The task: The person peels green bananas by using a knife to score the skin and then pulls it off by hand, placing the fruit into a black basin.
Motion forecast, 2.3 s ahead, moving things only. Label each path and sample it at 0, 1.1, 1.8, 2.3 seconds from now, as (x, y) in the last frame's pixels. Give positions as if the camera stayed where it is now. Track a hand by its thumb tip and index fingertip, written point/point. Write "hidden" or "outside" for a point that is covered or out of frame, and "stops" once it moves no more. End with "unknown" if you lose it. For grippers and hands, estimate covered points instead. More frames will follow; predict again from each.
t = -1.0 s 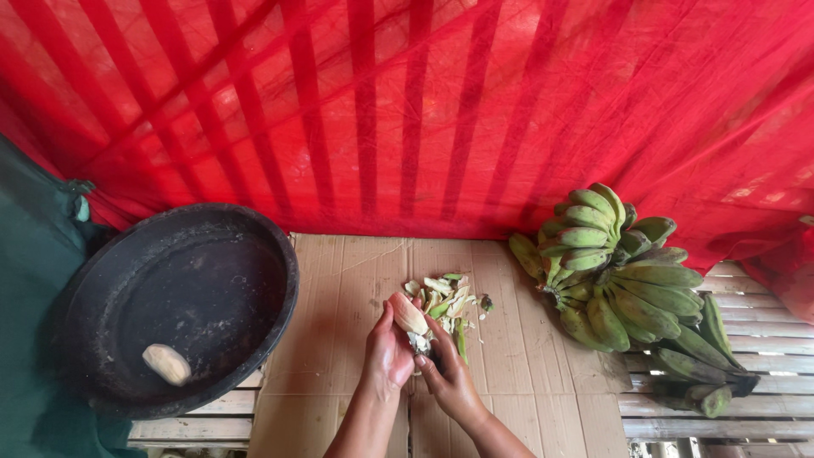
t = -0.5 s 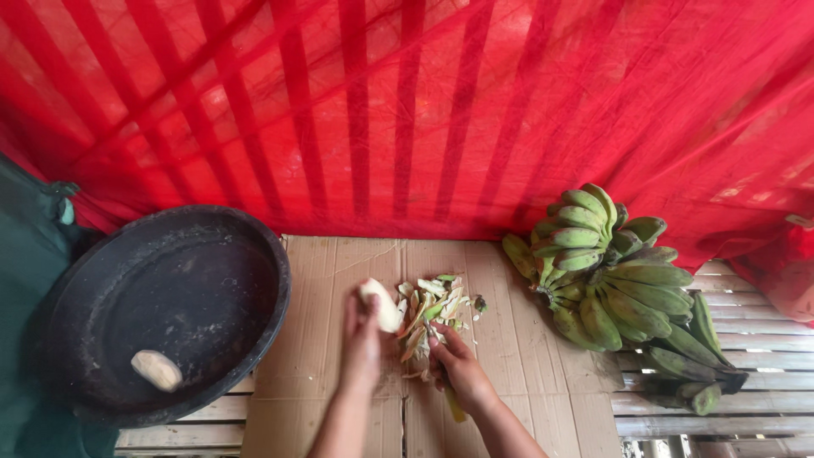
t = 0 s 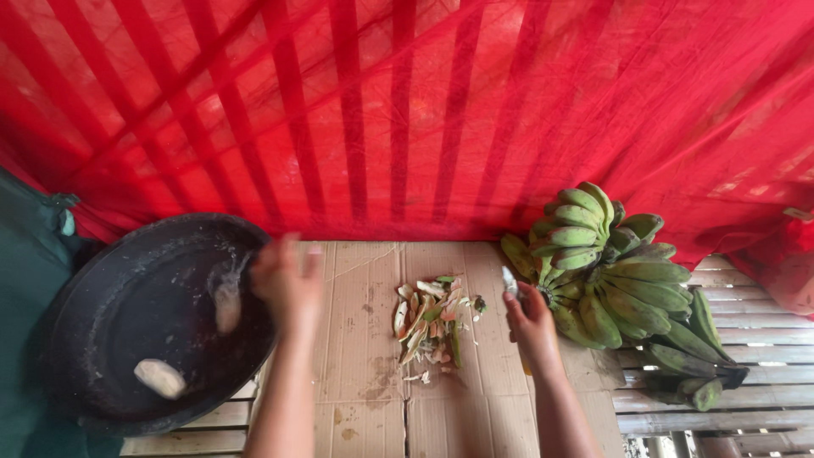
knife with yellow handle: (515, 298) (561, 306) (451, 324) (444, 335)
single green banana: (516, 253) (514, 280) (418, 297) (412, 307)
left hand: (315, 254)/(294, 242) (515, 293)/(511, 275) (420, 307)/(418, 285) (412, 320)/(410, 292)
right hand: (505, 298)/(511, 287) (545, 315)/(573, 294) (440, 311)/(439, 292) (429, 307)/(426, 302)

